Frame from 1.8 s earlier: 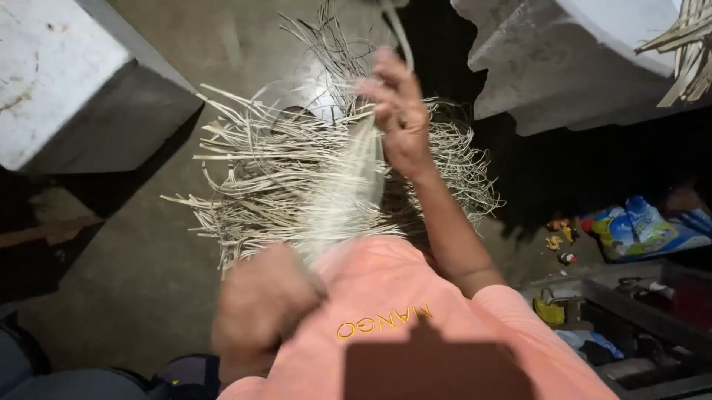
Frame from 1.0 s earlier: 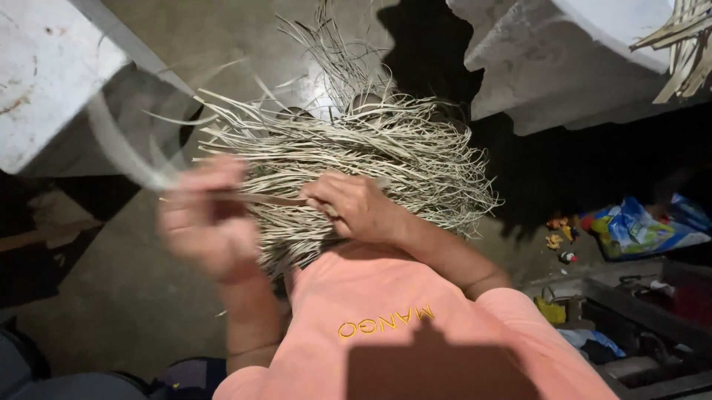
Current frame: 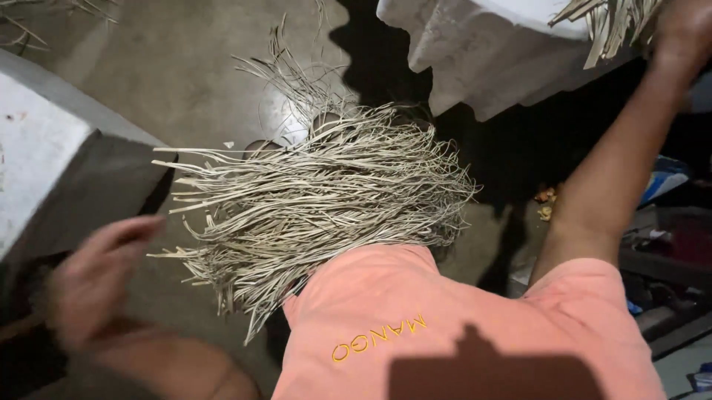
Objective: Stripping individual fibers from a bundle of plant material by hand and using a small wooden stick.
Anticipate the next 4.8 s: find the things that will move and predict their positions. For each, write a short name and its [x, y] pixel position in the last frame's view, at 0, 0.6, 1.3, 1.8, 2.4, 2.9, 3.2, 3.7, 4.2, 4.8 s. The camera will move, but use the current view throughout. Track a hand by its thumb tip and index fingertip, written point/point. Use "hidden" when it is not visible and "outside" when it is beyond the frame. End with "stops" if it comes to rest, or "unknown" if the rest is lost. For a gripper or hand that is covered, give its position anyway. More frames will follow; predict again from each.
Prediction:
flat wooden stick: [455, 107] [526, 78] [295, 169] [295, 167] [299, 158] [247, 216] [357, 143] [399, 138] [359, 167] [323, 174]
large bundle of dried fibers: [323, 198] [307, 189] [281, 218] [286, 213] [297, 199] stops
thin fiber strands: hidden hidden hidden [196, 203] [195, 200] [174, 249] [194, 210] [152, 158] [252, 81] [284, 104]
left hand: [113, 250]/[133, 224] [204, 149]/[204, 155] [199, 241]/[194, 230] [112, 238]/[112, 221] [114, 236]/[116, 235] [104, 299]/[101, 277] [48, 303]/[42, 279] [18, 270]/[20, 268] [273, 198]/[268, 195] [301, 204]/[298, 196]
right hand: [646, 2]/outside outside/[545, 3] [293, 182]/[281, 171] [297, 171]/[291, 169] [289, 161]/[285, 157] [261, 214]/[232, 204] [350, 154]/[333, 133] [384, 144]/[381, 136] [337, 151]/[372, 112] [289, 198]/[294, 188]

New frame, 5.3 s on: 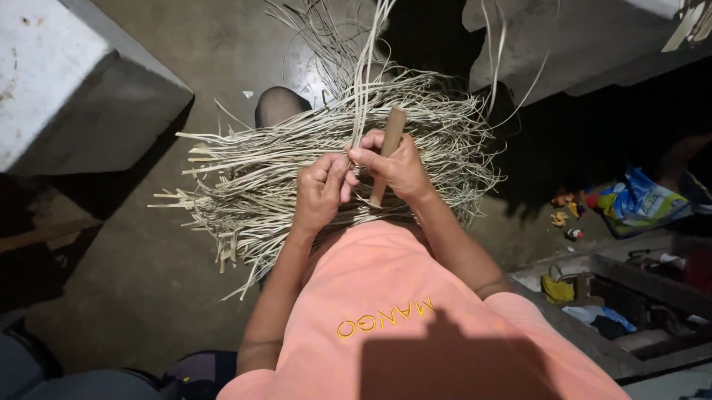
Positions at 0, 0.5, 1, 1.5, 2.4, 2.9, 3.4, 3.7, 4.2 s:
flat wooden stick: [387, 157] [395, 152] [435, 140] [416, 159] [632, 173] [625, 174] [618, 174] [492, 154] [404, 150]
thin fiber strands: [365, 67] [385, 120] [342, 152] [342, 119] [388, 128] [483, 76] [490, 123] [429, 118] [393, 117]
left hand: [342, 157]/[354, 169] [340, 180]/[343, 188] [188, 238]/[187, 234] [246, 144]/[267, 124] [121, 108]/[125, 102] [449, 148]/[458, 135] [335, 130]/[334, 137] [361, 135]/[359, 149] [376, 152]/[372, 164]
right hand: [350, 155]/[360, 159] [371, 133]/[368, 141] [440, 104]/[425, 107] [418, 125]/[409, 117] [686, 152]/[671, 145] [621, 191]/[596, 190] [655, 145]/[628, 137] [505, 122]/[471, 147] [391, 116]/[382, 132]

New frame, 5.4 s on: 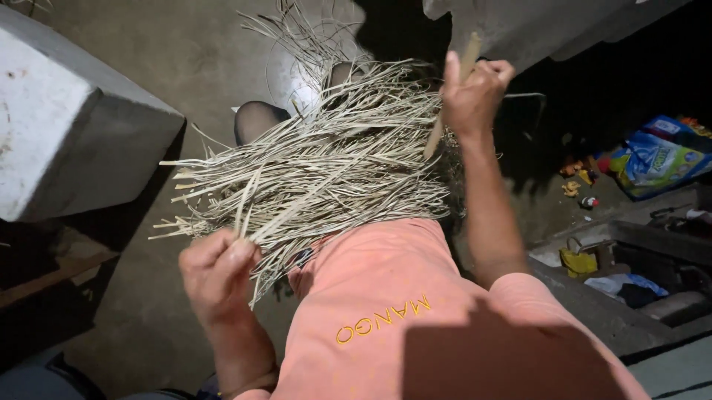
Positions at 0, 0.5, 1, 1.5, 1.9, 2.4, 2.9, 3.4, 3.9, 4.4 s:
flat wooden stick: [452, 97] [338, 173] [446, 94] [325, 172] [369, 116] [335, 180] [426, 86] [330, 195] [444, 78] [356, 179]
thin fiber strands: [339, 172] [329, 129] [318, 160] [310, 131] [339, 162] [325, 128] [326, 154] [365, 123] [356, 163] [365, 111]
left hand: [240, 245]/[251, 249] [320, 183]/[314, 194] [253, 216]/[252, 240] [303, 184]/[288, 208] [306, 226]/[285, 247] [309, 200]/[298, 215] [237, 239]/[246, 253] [302, 194]/[304, 202] [280, 240]/[281, 261] [307, 195]/[313, 211]
right hand: [448, 56]/[446, 83] [314, 149]/[326, 164] [436, 59]/[463, 70] [286, 156]/[302, 158] [356, 73]/[373, 92] [299, 159]/[305, 166] [420, 44]/[428, 76] [298, 175]/[313, 182] [438, 36]/[463, 50] [322, 173]/[316, 172]

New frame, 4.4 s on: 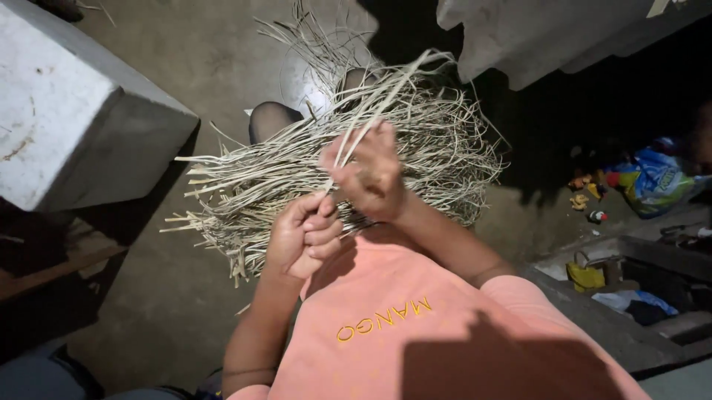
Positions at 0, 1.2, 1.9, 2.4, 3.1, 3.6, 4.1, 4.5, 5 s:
flat wooden stick: [365, 180] [363, 149] [353, 188] [453, 92] [432, 94] [346, 180] [439, 92] [330, 192] [412, 108]
thin fiber strands: [376, 113] [341, 172] [396, 108] [362, 153] [356, 178] [399, 104] [350, 157] [380, 116] [330, 156]
left hand: [316, 195]/[321, 210] [330, 223]/[321, 242] [325, 199]/[323, 213] [297, 234]/[294, 251] [285, 255]/[284, 269] [321, 207]/[319, 220] [278, 244]/[283, 257] [321, 215]/[308, 236] [271, 219]/[268, 235]
right hand: [332, 173]/[325, 172] [333, 116]/[342, 125] [320, 172]/[334, 185] [434, 57]/[450, 71] [419, 55]/[413, 77] [320, 161]/[340, 193] [425, 58]/[430, 77] [296, 176]/[317, 182] [391, 91]/[386, 95]

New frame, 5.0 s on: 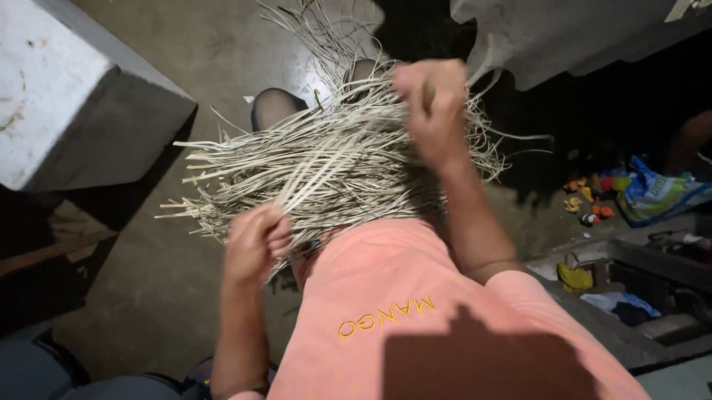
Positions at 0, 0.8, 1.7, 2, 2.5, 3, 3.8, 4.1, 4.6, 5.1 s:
flat wooden stick: [425, 106] [465, 79] [341, 166] [367, 134] [471, 69] [464, 112] [431, 99] [513, 70] [391, 137] [353, 146]
thin fiber strands: [339, 150] [362, 140] [377, 109] [350, 159] [332, 121] [338, 114] [381, 148] [371, 113] [356, 126] [374, 107]
left hand: [276, 211]/[272, 228] [284, 226]/[281, 239] [336, 186]/[324, 201] [344, 209]/[331, 225] [248, 220]/[254, 230] [293, 164]/[306, 175] [340, 210]/[344, 231] [280, 199]/[283, 209] [338, 158]/[326, 174] [343, 168]/[334, 180]
right hand: [405, 87]/[399, 91] [443, 50]/[433, 63] [317, 154]/[347, 172] [341, 99]/[362, 131] [450, 48]/[444, 36] [470, 94]/[475, 40] [410, 80]/[401, 106] [517, 30]/[506, 46] [390, 113]/[363, 125] [326, 136]/[353, 157]

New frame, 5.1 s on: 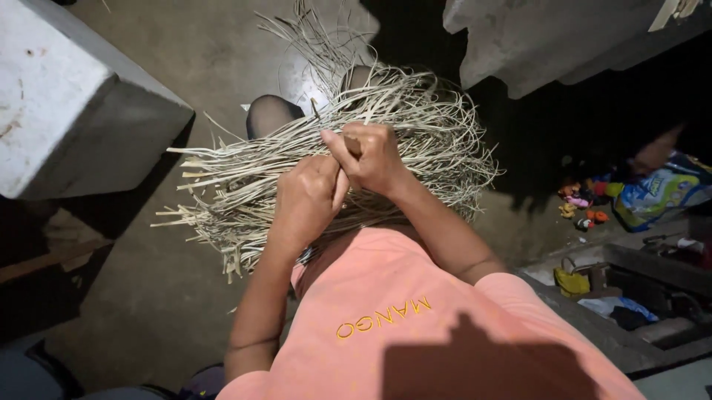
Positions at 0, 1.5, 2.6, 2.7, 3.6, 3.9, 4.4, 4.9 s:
flat wooden stick: [352, 148] [412, 83] [381, 109] [418, 77] [409, 127] [384, 152] [416, 103] [350, 179]
thin fiber strands: [373, 109] [363, 122] [357, 142] [362, 138] [357, 157] [341, 152] [365, 157] [332, 123]
left hand: [341, 170]/[332, 182] [320, 163]/[324, 177] [338, 193]/[334, 209] [319, 210]/[322, 223] [322, 217]/[327, 223] [312, 191]/[323, 203] [322, 210]/[334, 223] [303, 188]/[315, 194]
right hand: [324, 137]/[351, 159] [384, 62]/[401, 81] [353, 74]/[373, 94] [399, 36]/[416, 56] [389, 78]/[403, 104] [363, 118]/[366, 130] [404, 67]/[411, 94] [334, 167]/[310, 167]

